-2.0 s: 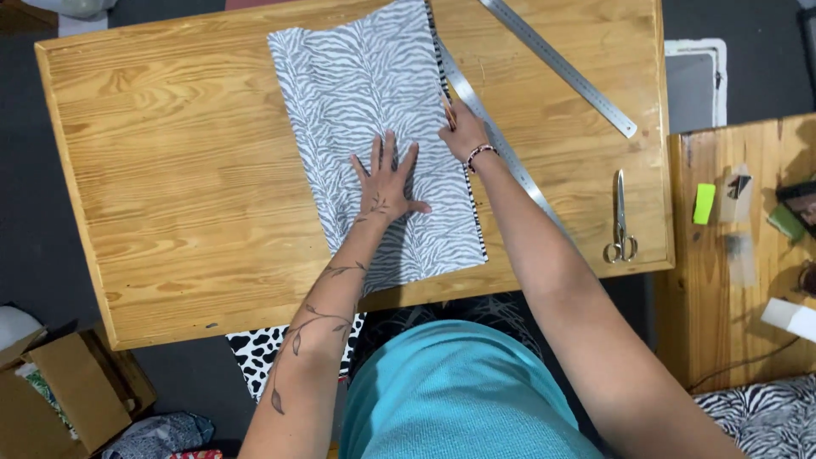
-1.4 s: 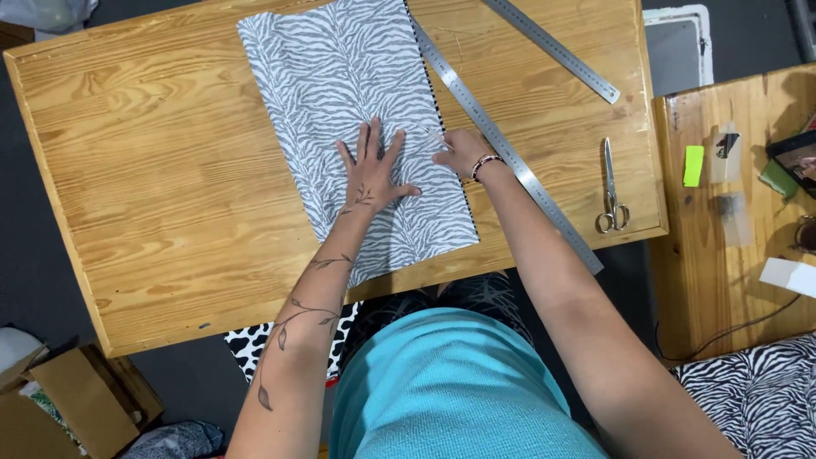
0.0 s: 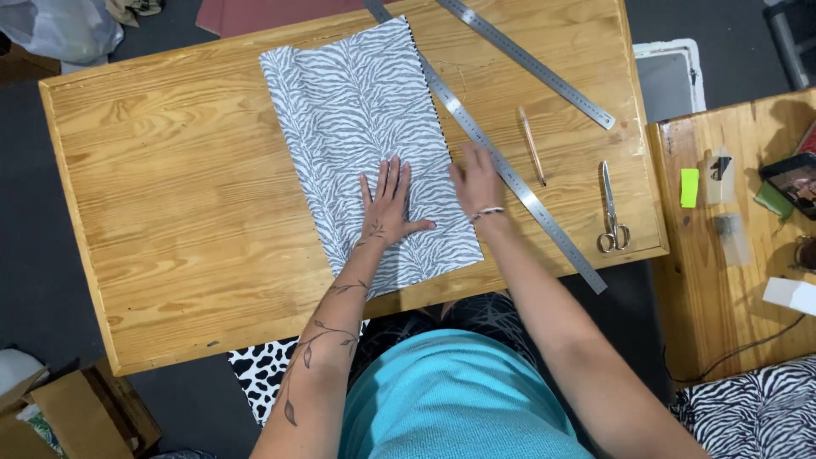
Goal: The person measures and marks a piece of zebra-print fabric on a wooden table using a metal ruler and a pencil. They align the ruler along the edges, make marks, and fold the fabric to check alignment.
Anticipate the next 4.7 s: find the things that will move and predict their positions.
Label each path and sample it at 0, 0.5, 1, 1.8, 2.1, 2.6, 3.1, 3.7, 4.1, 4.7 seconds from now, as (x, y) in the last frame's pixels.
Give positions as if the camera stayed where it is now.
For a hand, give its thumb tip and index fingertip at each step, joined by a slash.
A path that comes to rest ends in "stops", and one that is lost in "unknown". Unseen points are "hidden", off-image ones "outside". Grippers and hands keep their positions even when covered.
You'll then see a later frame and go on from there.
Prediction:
zebra-print fabric piece: (372, 158) (374, 161) (372, 157) (368, 157) (367, 156) (366, 157) (364, 157) (372, 169) (373, 175) (372, 166)
left hand: (437, 226)/(411, 165) (435, 227)/(404, 163) (436, 228)/(406, 163) (439, 226)/(407, 164) (439, 225)/(408, 165) (439, 222)/(411, 166) (444, 222)/(420, 169) (364, 263)/(349, 210) (350, 302)/(336, 223) (351, 301)/(335, 221)
right hand: (453, 163)/(463, 144) (439, 157)/(447, 152) (441, 157)/(447, 152) (451, 209)/(463, 201) (452, 211)/(462, 198) (454, 211)/(463, 199) (435, 215)/(432, 183) (461, 236)/(427, 179) (460, 265)/(428, 184) (462, 264)/(428, 183)

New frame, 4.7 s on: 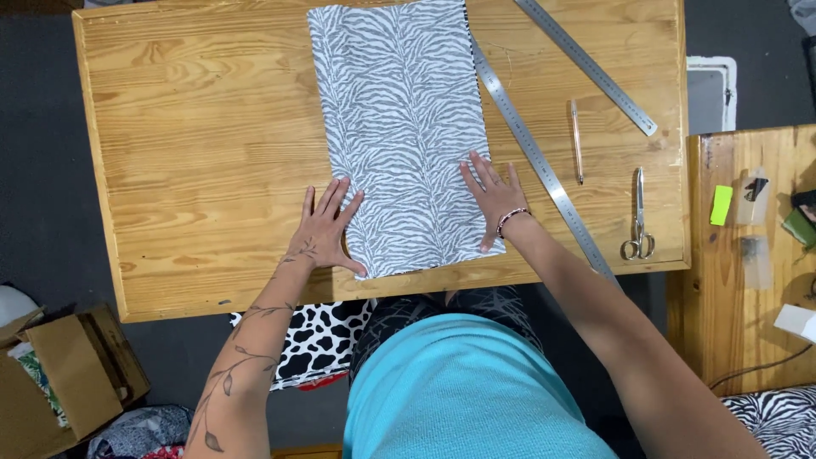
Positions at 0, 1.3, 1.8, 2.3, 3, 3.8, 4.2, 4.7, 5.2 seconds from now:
zebra-print fabric piece: (408, 140) (389, 120) (387, 168) (391, 163) (392, 166) (391, 164) (376, 155) (374, 160) (371, 152)
left hand: (370, 274)/(364, 191) (376, 201)/(310, 132) (327, 230)/(312, 219) (333, 227)/(269, 183) (338, 231)/(270, 186) (341, 233)/(273, 198) (387, 218)/(376, 188) (391, 200)/(373, 170) (322, 216)/(294, 190)
right hand: (485, 252)/(461, 165) (465, 183)/(488, 151) (479, 183)/(499, 139) (438, 192)/(455, 154) (382, 266)/(361, 246) (476, 287)/(460, 252) (408, 217)/(403, 191) (415, 209)/(422, 169) (447, 215)/(459, 167)

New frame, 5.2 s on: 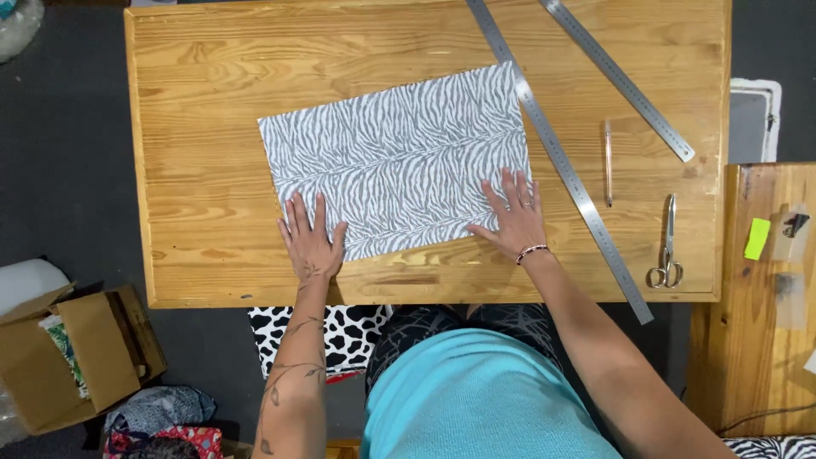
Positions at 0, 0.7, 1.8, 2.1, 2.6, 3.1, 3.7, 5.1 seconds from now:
left hand: (346, 223)/(321, 195) (350, 225)/(311, 195) (473, 233)/(492, 215) (497, 255)/(514, 234) (514, 279)/(519, 249) (425, 155)/(414, 137) (366, 174)/(335, 155) (378, 247)/(330, 212)
right hand: (469, 230)/(485, 183) (379, 159)/(383, 121) (426, 120)/(440, 80) (427, 121)/(441, 81) (429, 120)/(443, 79) (425, 125)/(440, 82) (422, 121)/(438, 79) (431, 224)/(431, 184)

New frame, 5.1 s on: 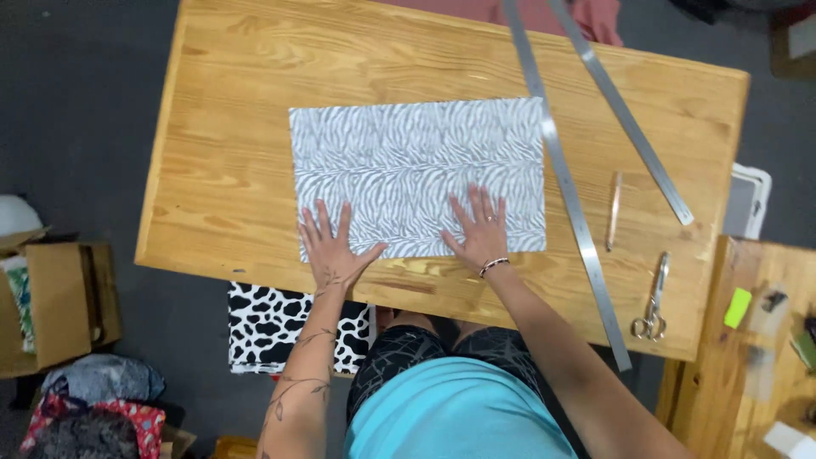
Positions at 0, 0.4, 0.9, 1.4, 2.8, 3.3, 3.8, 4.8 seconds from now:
left hand: (388, 245)/(349, 201) (387, 247)/(347, 202) (328, 234)/(286, 218) (325, 234)/(305, 239) (403, 278)/(367, 229) (370, 268)/(328, 232) (341, 240)/(312, 225) (367, 218)/(364, 221)
right hand: (441, 233)/(449, 194) (485, 233)/(504, 195) (473, 238)/(497, 205) (417, 255)/(415, 219) (451, 281)/(469, 235) (482, 280)/(512, 239) (483, 274)/(509, 237) (460, 245)/(467, 217)

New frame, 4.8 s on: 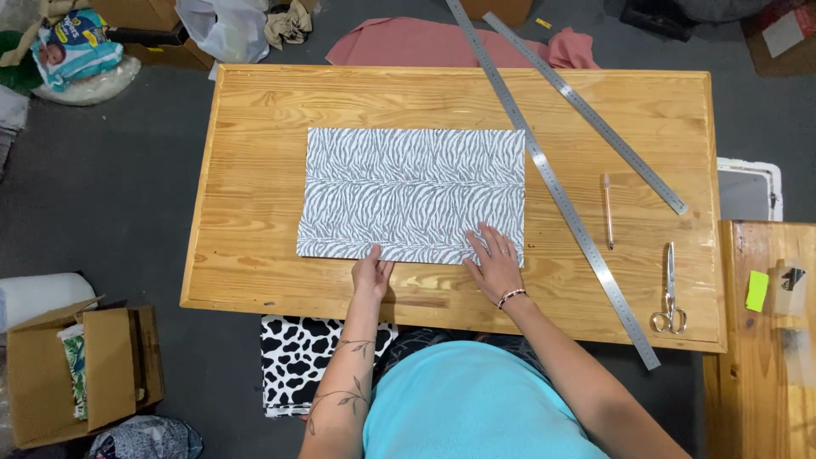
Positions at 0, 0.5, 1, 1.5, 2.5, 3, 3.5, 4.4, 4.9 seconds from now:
zebra-print fabric piece: (413, 194) (421, 222) (463, 238) (468, 241) (423, 216) (425, 215) (440, 207) (398, 175) (392, 174)
long metal ruler: (535, 153) (535, 153) (535, 153) (535, 153) (535, 153) (535, 153) (535, 153) (491, 63) (425, 78)
left hand: (377, 246)/(375, 250) (358, 243)/(354, 243) (402, 273)/(421, 266) (398, 281)/(417, 270) (414, 281)/(397, 239) (431, 333)/(429, 273) (393, 268)/(413, 246) (398, 228)/(374, 211) (420, 240)/(376, 201)
right hand: (464, 258)/(466, 232) (447, 249)/(449, 236) (417, 256)/(433, 197) (418, 252)/(438, 198) (418, 254)/(435, 197) (422, 242)/(441, 197) (445, 239)/(469, 203) (561, 227)/(568, 211) (559, 224)/(567, 216)

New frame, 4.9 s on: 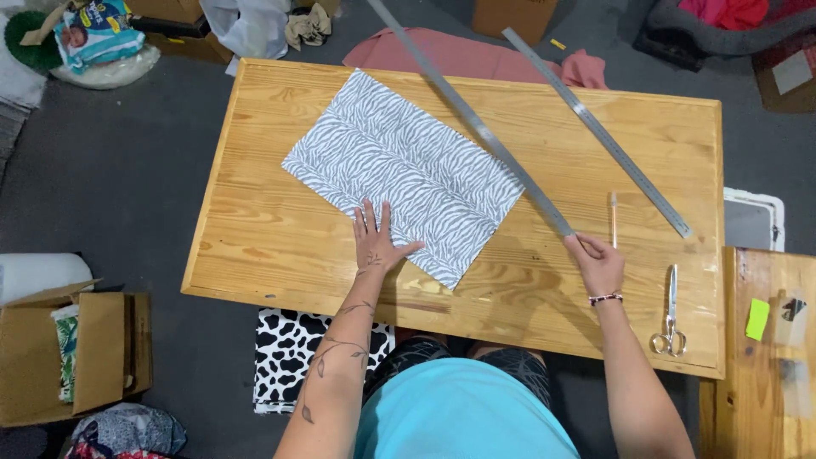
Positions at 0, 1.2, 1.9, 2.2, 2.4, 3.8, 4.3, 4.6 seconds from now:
zebra-print fabric piece: (403, 176) (476, 225) stops
long metal ruler: (442, 85) (376, 157) (385, 174) (386, 174) (388, 175) (386, 160) stops
left hand: (426, 244)/(385, 202) (486, 314)/(469, 269) (466, 295)/(452, 251) (466, 295)/(451, 250) (462, 274)/(442, 238) (440, 210)/(420, 181) stops
right hand: (564, 238)/(573, 231) (430, 196)/(435, 185) (443, 204)/(436, 191) (442, 206)/(439, 192) (467, 227)/(473, 208) (550, 274)/(575, 261) (558, 281)/(581, 269) (559, 280)/(584, 268)

